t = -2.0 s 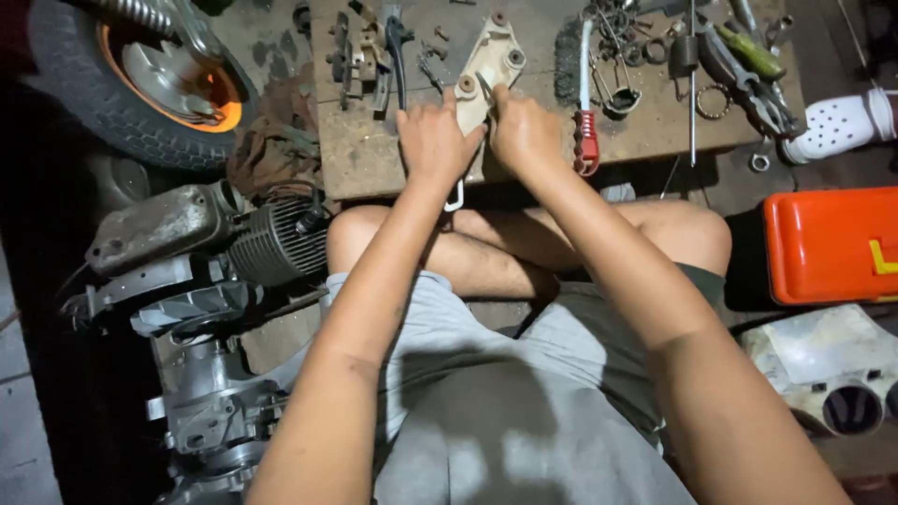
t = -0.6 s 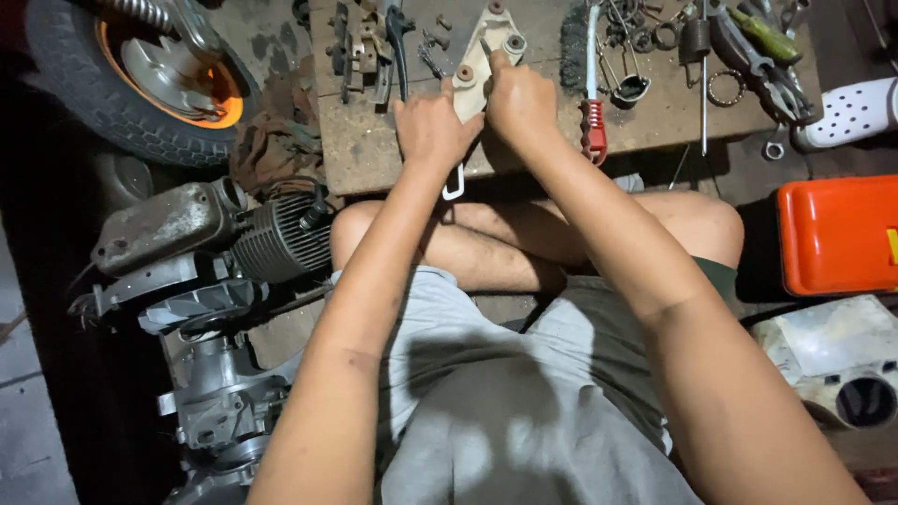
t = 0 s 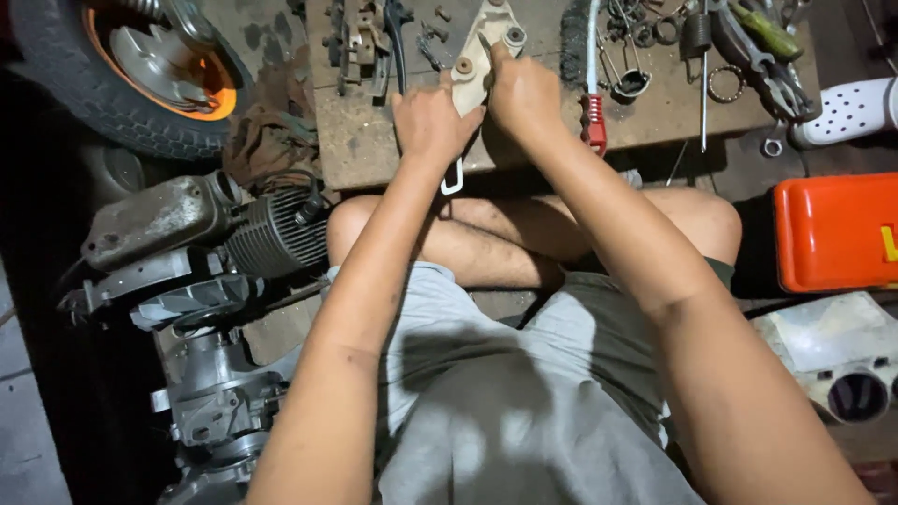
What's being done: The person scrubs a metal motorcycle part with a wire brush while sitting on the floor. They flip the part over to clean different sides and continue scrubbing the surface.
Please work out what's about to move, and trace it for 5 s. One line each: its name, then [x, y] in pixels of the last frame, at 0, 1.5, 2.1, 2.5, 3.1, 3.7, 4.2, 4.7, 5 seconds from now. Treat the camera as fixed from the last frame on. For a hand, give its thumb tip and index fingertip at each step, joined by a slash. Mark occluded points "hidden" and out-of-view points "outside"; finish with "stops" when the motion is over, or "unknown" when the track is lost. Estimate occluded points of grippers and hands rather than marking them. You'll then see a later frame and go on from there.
silver metal motorcycle bracket: [473, 74] [474, 76] [473, 77] [476, 76] [482, 85] [482, 83] [480, 89] stops
short black-handled screwdriver: [498, 62] [498, 82] [498, 90] [506, 109] [509, 135] [495, 150] [504, 132] stops
left hand: [473, 106]/[446, 90] [474, 112]/[442, 80] [478, 113]/[442, 70] [478, 113]/[449, 62] [460, 128]/[465, 68] [456, 130]/[465, 72] stops
right hand: [503, 71]/[503, 48] [502, 86]/[503, 68] [513, 103]/[506, 78] [512, 121]/[515, 101] [511, 145]/[521, 139] [505, 174]/[507, 157] [520, 150]/[521, 142] [512, 154]/[516, 150] [519, 154]/[523, 134]

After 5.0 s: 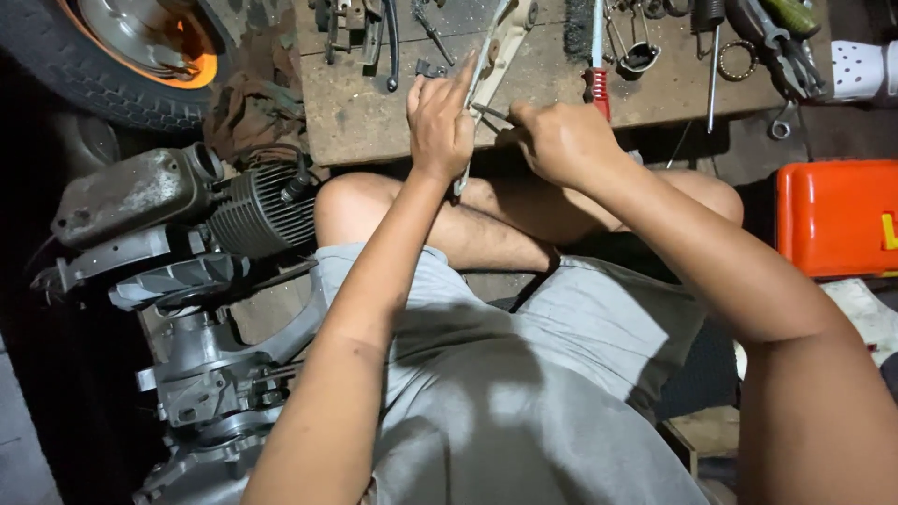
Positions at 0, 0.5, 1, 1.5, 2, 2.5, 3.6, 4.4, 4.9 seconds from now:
silver metal motorcycle bracket: [485, 73] [485, 66] [486, 64] [484, 67] [483, 66] [483, 70] [482, 71] [477, 64] [466, 55]
short black-handled screwdriver: [511, 119] [514, 103] [524, 112] [517, 122] [531, 86] [511, 118] [498, 128] [541, 73] [532, 80]
left hand: [464, 116]/[470, 53] [461, 113]/[469, 51] [458, 115]/[467, 51] [455, 114]/[466, 53] [457, 111]/[467, 51] [458, 115]/[466, 55] [457, 116]/[462, 56] [462, 150]/[416, 112] [439, 147]/[471, 152]
right hand: [524, 138]/[528, 117] [530, 111]/[526, 89] [526, 121]/[531, 105] [525, 126]/[529, 111] [545, 97]/[543, 84] [528, 125]/[519, 114] [510, 138]/[513, 124] [549, 98]/[557, 53] [540, 102]/[556, 62]

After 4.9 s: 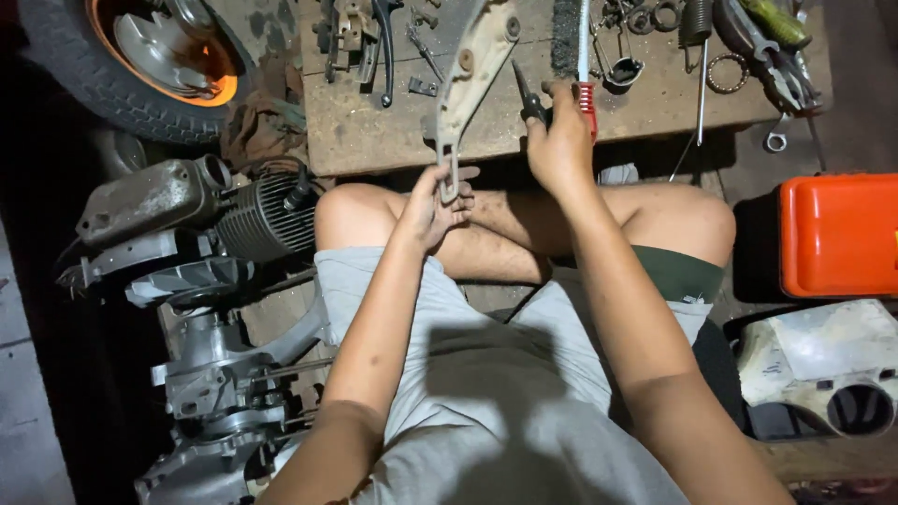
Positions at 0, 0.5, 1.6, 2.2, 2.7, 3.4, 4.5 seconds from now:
silver metal motorcycle bracket: [467, 80] [451, 71] [463, 74] stops
short black-handled screwdriver: [530, 102] [530, 120] [486, 132] [487, 136] [481, 118] [478, 111] [477, 109]
left hand: [441, 166]/[474, 170] [432, 137]/[459, 126] [421, 121]/[455, 154] stops
right hand: [538, 124]/[553, 86] [541, 139]/[549, 100] [500, 146]/[497, 123] [501, 144]/[489, 120] [497, 128]/[488, 113] [498, 123]/[482, 105] [496, 121]/[491, 111]

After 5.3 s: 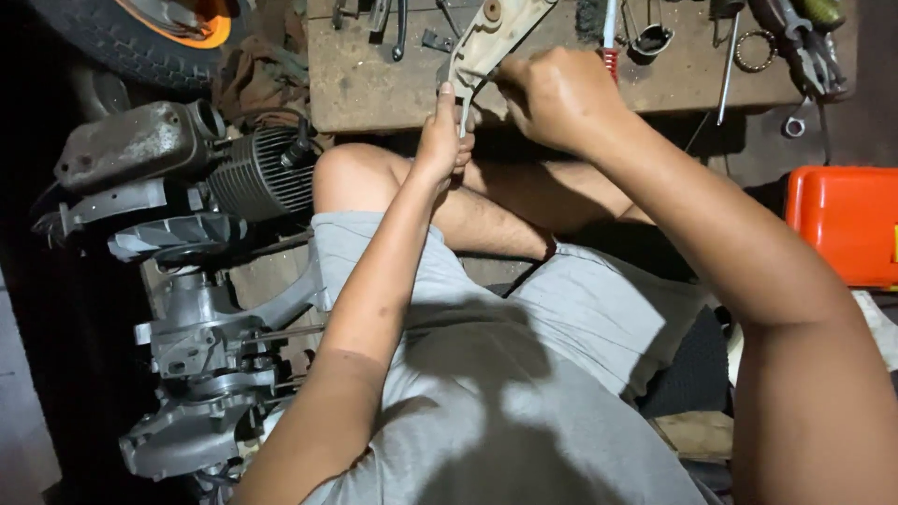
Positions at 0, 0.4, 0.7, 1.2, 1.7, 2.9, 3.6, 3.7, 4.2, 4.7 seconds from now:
silver metal motorcycle bracket: [485, 36] [487, 38] [487, 35] [487, 38] [489, 43] [494, 3] [491, 27] [491, 26] [487, 23] [494, 22]
short black-handled screwdriver: [501, 79] [504, 89] [501, 78] [498, 82] [558, 40] outside [509, 87] [506, 80] [494, 92] [502, 71]
left hand: [440, 87]/[469, 128] [442, 86]/[469, 129] [442, 86]/[473, 125] [444, 87]/[467, 131] [447, 100]/[473, 136] [459, 66]/[469, 92] [440, 76]/[470, 115] [440, 77]/[471, 114] stops
right hand: [508, 91]/[515, 76] [525, 100]/[511, 81] [501, 95]/[518, 71] [514, 84]/[517, 69] [566, 65]/[578, 27] [674, 4]/outside [528, 93]/[534, 74] [521, 88]/[529, 78] [498, 103]/[509, 101] [505, 104]/[493, 59]

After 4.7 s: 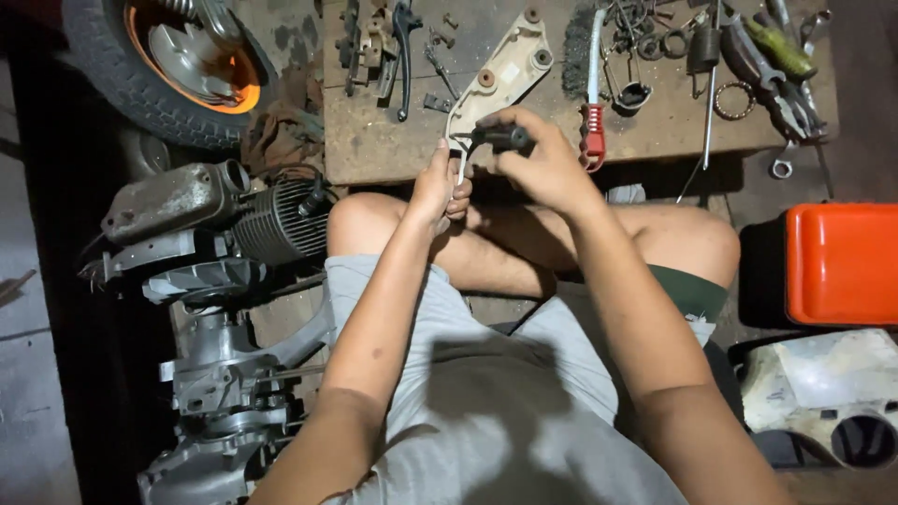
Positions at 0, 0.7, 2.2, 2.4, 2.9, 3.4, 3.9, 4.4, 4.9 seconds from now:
silver metal motorcycle bracket: [490, 91] [490, 94] [488, 84] [492, 81] [501, 65] [508, 35] [509, 46] [512, 32] [506, 17]
short black-handled screwdriver: [494, 136] [515, 126] [513, 127] [523, 121] [608, 77] [625, 55] [612, 59] [656, 53] [688, 24]
left hand: [437, 139]/[468, 170] [433, 138]/[464, 171] [434, 133]/[461, 170] [433, 132]/[462, 168] [457, 124]/[459, 156] [469, 114]/[441, 112] [481, 120]/[440, 86] [513, 80]/[491, 39] [506, 59]/[480, 39]
right hand: [497, 164]/[486, 126] [479, 129]/[480, 140] [472, 119]/[476, 132] [480, 119]/[480, 124] [549, 64]/[563, 54] [541, 72]/[599, 18] [547, 74]/[587, 33] [615, 79]/[646, 23] [617, 67]/[640, 41]

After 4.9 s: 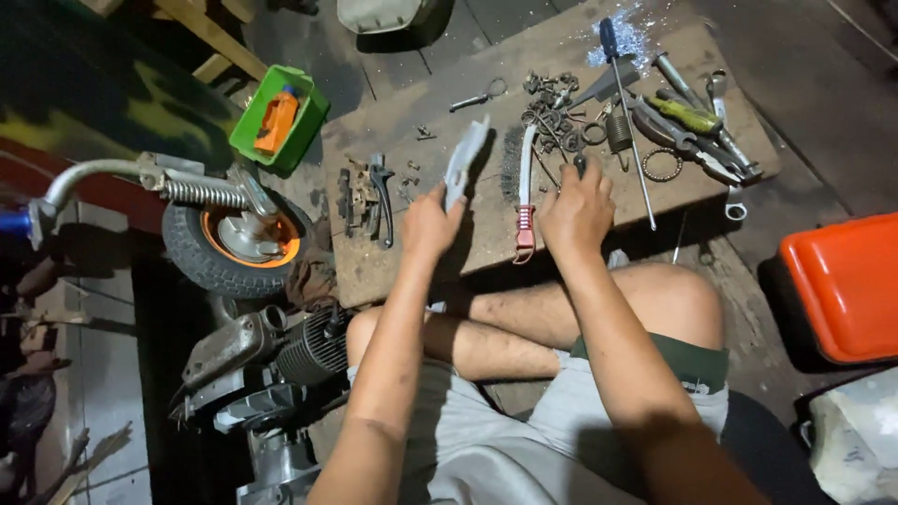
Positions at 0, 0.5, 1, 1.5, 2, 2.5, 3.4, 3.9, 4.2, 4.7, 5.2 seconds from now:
silver metal motorcycle bracket: [459, 171] [447, 161] [446, 171] [467, 176] [479, 171] [481, 164] [486, 161] stops
red-handled wire brush: [523, 192] [522, 192] [512, 199] [481, 204] [455, 258] [443, 262] [463, 250] [453, 270] [447, 268] stops
left hand: [463, 202]/[443, 189] [434, 188]/[430, 191] [425, 201]/[426, 208] [447, 225]/[430, 207] [471, 250]/[443, 212] [473, 248]/[446, 206] [477, 247]/[451, 205] [487, 252]/[452, 204] stops
right hand: [551, 194]/[564, 173] [514, 225]/[536, 206] [515, 223]/[527, 214] [503, 224]/[510, 200] [507, 267]/[507, 243] [517, 267]/[517, 240] [530, 256]/[528, 234] [515, 271]/[516, 251] [508, 274]/[514, 252] [508, 274]/[512, 253] [507, 262]/[510, 240]

